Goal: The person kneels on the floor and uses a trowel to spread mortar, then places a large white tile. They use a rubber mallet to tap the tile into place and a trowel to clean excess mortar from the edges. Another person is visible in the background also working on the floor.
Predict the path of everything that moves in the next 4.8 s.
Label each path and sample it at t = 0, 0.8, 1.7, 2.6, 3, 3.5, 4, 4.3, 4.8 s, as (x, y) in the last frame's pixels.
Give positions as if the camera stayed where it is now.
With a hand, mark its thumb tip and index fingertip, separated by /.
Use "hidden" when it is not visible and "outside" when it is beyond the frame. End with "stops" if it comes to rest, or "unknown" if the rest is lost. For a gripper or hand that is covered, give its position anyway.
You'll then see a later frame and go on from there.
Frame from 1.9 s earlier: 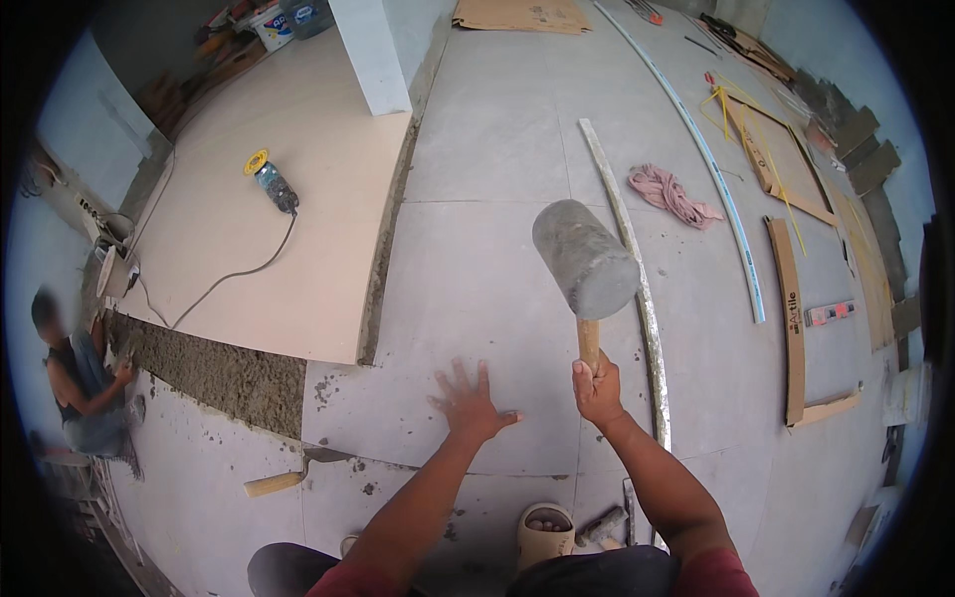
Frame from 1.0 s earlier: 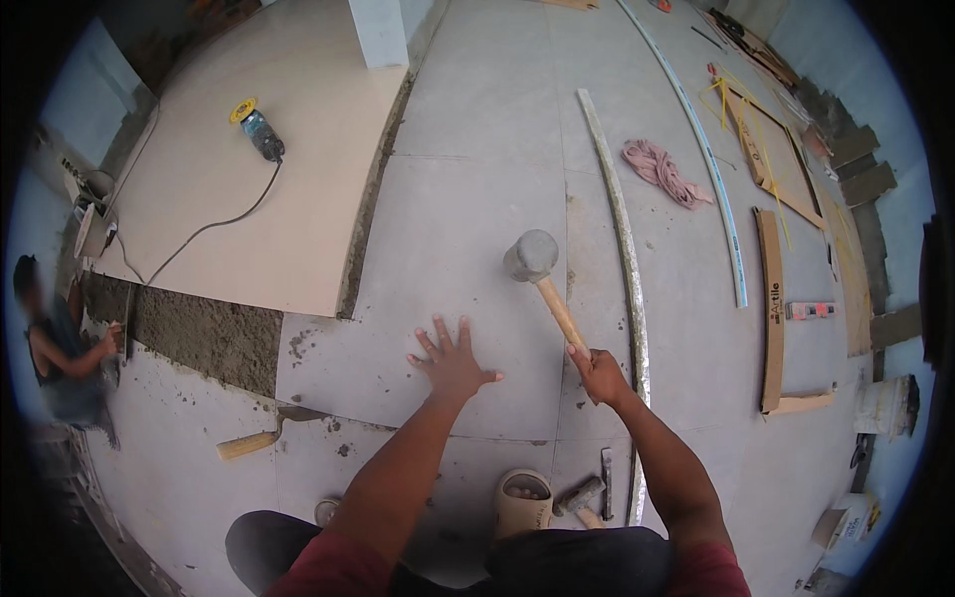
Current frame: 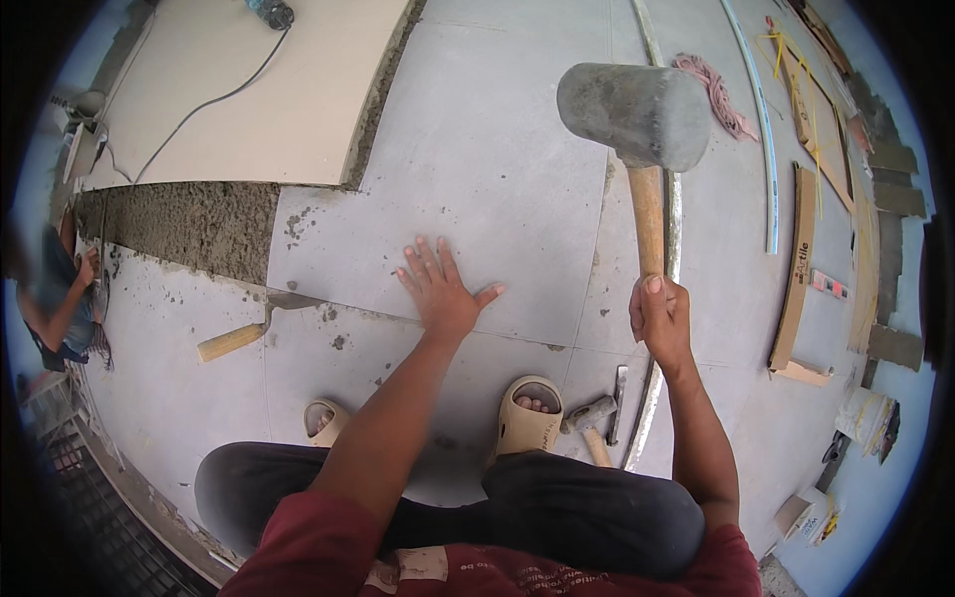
rubber mallet with wooden handle: (642, 157) (561, 205) (526, 143) (555, 99) (633, 110) (577, 97) (566, 41) (601, 110) (760, 155)
left hand: (500, 294)/(437, 245) (479, 283)/(414, 265) (485, 275)/(424, 244) unknown
right hand: (648, 284)/(637, 318) (601, 265)/(609, 294) (586, 232)/(592, 262) (581, 154)/(588, 182) (614, 175)/(614, 199) (605, 152)/(609, 181) (594, 130)/(596, 165) (602, 180)/(604, 204) (686, 225)/(662, 235)

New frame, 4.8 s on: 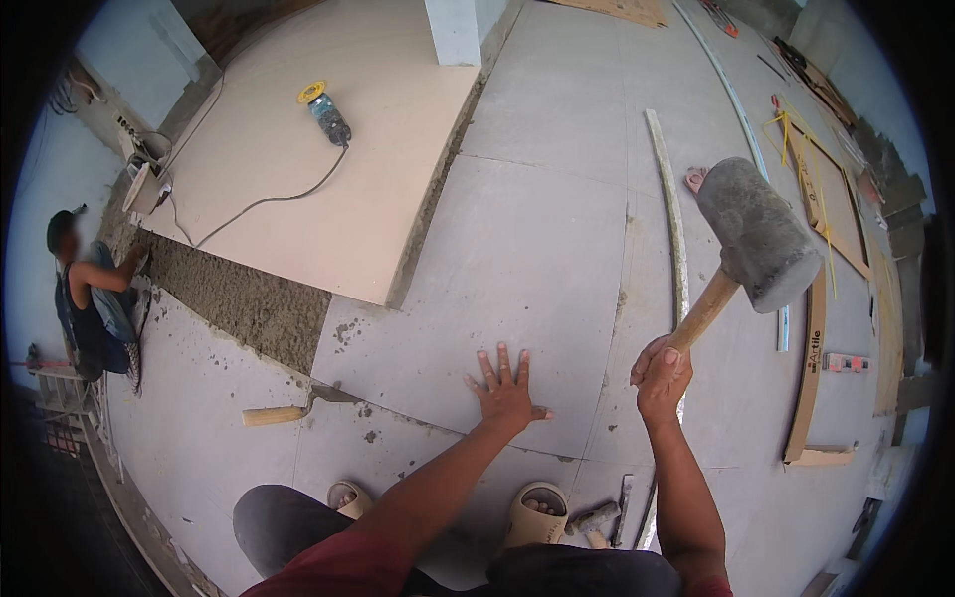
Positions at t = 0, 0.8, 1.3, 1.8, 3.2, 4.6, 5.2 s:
rubber mallet with wooden handle: (737, 264) (671, 243) (730, 368) (629, 382) (701, 335) (575, 341) (581, 344)
pointed trowel with wooden handle: (304, 407) (304, 407) (304, 407) (304, 407) (304, 407) (298, 391) (286, 397)
right hand: (669, 343)/(651, 353) (640, 345)/(636, 362) (648, 421)/(641, 433) (617, 430)/(622, 444) (639, 387)/(629, 393) (591, 403)/(608, 425) (594, 403)/(613, 427)

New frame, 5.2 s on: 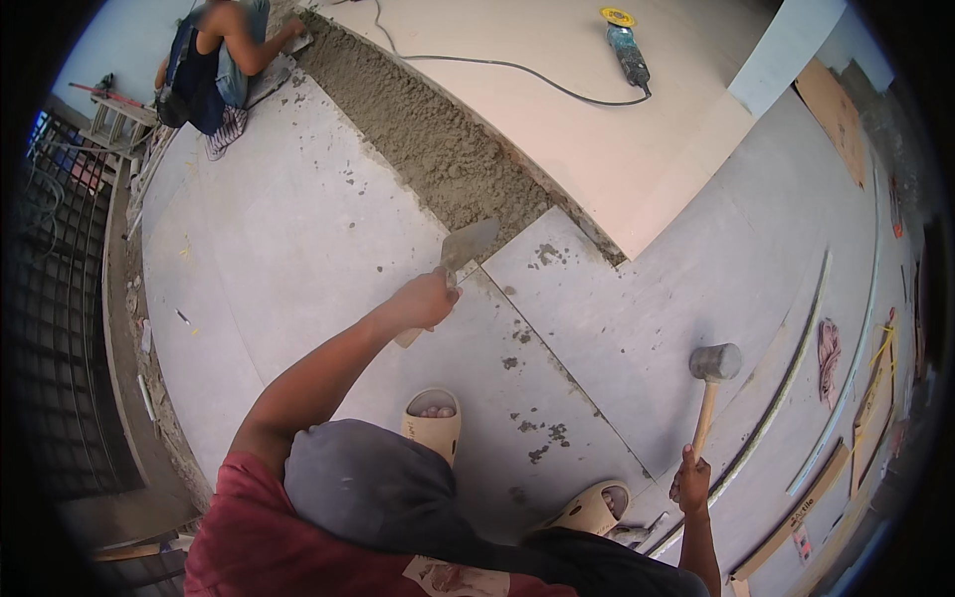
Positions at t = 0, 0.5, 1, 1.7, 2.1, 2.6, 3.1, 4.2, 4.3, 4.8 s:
rubber mallet with wooden handle: (710, 391) (711, 394) (711, 395) (710, 392) (709, 390) (708, 387) (706, 386) (703, 377) (692, 379) (626, 350)
pointed trowel with wooden handle: (449, 272) (466, 275) (481, 247) (487, 250) (511, 236) (467, 264) (485, 261) (405, 302) (410, 309) (413, 311)
left hand: (459, 292)/(439, 284) (479, 300)/(463, 295) (481, 265)/(466, 260) (500, 277)/(485, 271) (520, 261)/(507, 257) (477, 280)/(460, 283) (497, 283)/(481, 276) (408, 314)/(396, 320) (410, 325)/(390, 328) (553, 353)/(541, 301)
right hand: (691, 443)/(686, 469) (688, 445)/(683, 471) (688, 448)/(682, 475) (687, 446)/(681, 474) (686, 442)/(679, 471) (683, 441)/(676, 468) (681, 440)/(676, 466) (691, 440)/(679, 465) (683, 443)/(672, 467) (641, 421)/(642, 440)

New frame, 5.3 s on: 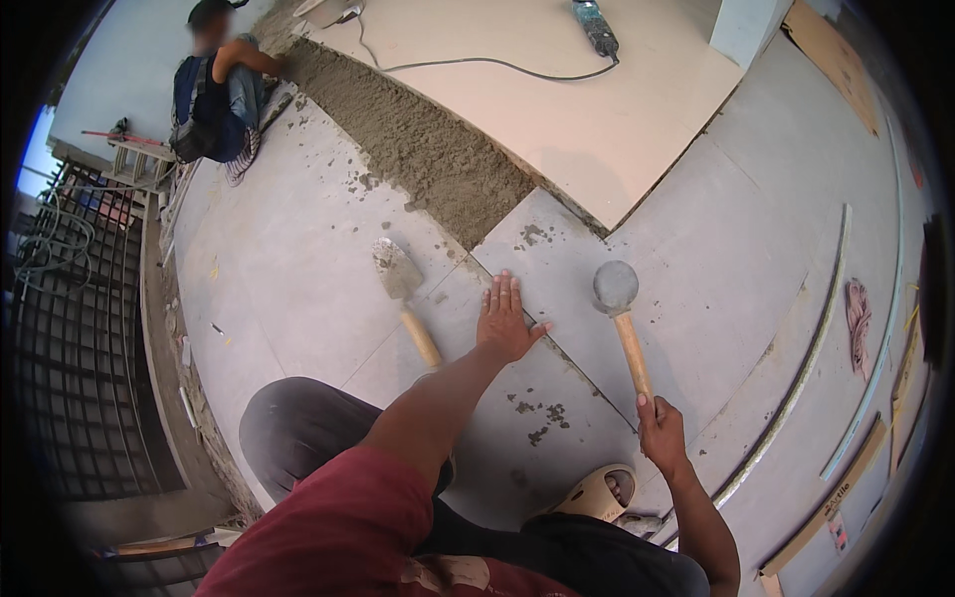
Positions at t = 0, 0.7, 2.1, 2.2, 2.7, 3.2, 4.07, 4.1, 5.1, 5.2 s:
rubber mallet with wooden handle: (624, 321) (618, 329) (605, 289) (629, 309) (628, 336) (616, 313) (701, 271) (718, 272) (730, 352) (689, 323)
right hand: (641, 398)/(644, 421) (622, 387)/(630, 399) (633, 374)/(641, 394) (635, 383)/(642, 398) (636, 395)/(644, 411) (638, 383)/(643, 402) (699, 366)/(688, 391) (702, 373)/(689, 395) (698, 403)/(687, 420) (689, 390)/(685, 420)

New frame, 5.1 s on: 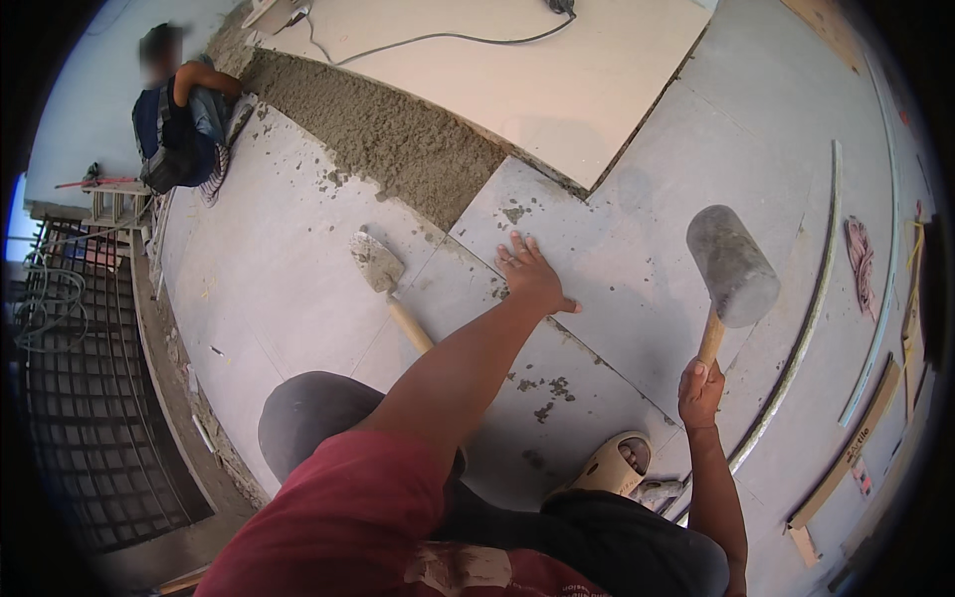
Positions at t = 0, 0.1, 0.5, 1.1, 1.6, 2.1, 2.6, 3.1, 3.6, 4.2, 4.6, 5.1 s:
rubber mallet with wooden handle: (725, 301) (679, 276) (847, 291) (742, 273) (739, 219) (769, 218) (753, 186) (792, 167) (803, 207) (767, 192) (765, 197) (788, 178)
left hand: (573, 312)/(526, 244) (573, 314)/(527, 243) (620, 351)/(635, 268) (623, 353)/(634, 268) (633, 354)/(638, 269) (712, 258)/(674, 188) (708, 259)/(664, 189) (707, 255)/(661, 188) (706, 245)/(658, 185) stops
right hand: (699, 358)/(691, 377) (689, 346)/(690, 376) (794, 378)/(760, 396) (734, 329)/(718, 350) (744, 294)/(733, 324) (773, 300)/(759, 327) (756, 266)/(754, 284) (787, 237)/(776, 262) (789, 240)/(777, 263) (766, 249)/(762, 277) (768, 257)/(761, 283) (786, 246)/(771, 275)

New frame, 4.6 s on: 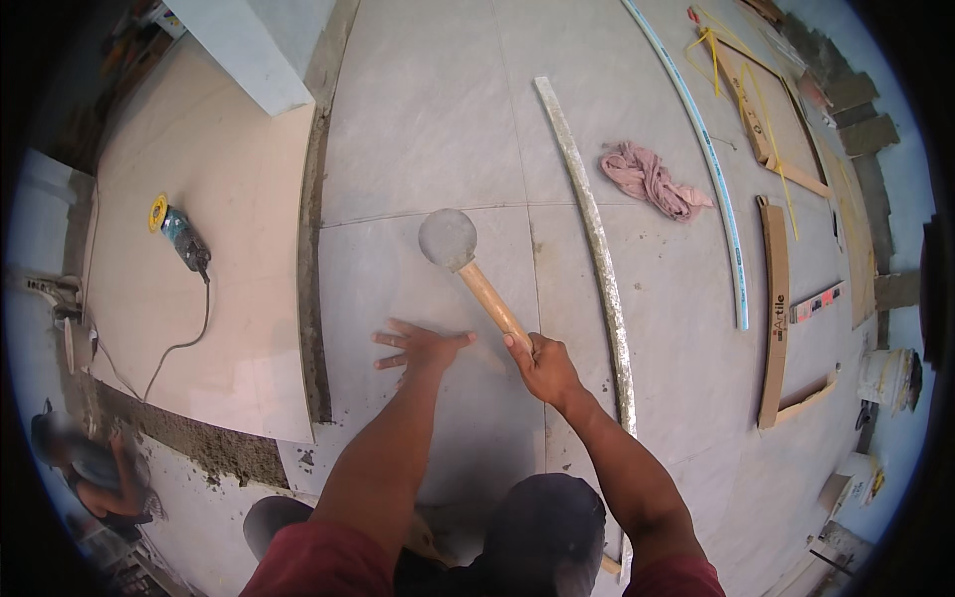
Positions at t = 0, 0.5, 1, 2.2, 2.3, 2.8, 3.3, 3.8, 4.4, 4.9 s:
rubber mallet with wooden handle: (470, 273) (477, 235) (518, 237) (411, 268) (428, 296) (483, 294) (501, 328) (520, 356) (595, 409) (658, 473)
left hand: (471, 335)/(387, 329) (463, 338)/(381, 329) (467, 336)/(386, 326) (459, 334)/(375, 324) (461, 335)/(378, 322) (458, 320)/(373, 312) (472, 449)/(433, 437) (488, 443)/(441, 429) (494, 437)/(419, 404) (461, 440)/(422, 427)
right hand: (506, 344)/(524, 359) (508, 335)/(522, 357) (499, 332)/(510, 349) (477, 351)/(488, 361) (489, 355)/(501, 361) (516, 343)/(536, 362) (536, 387)/(550, 393) (549, 413)/(561, 423) (558, 465)/(566, 468) (580, 506)/(586, 496)

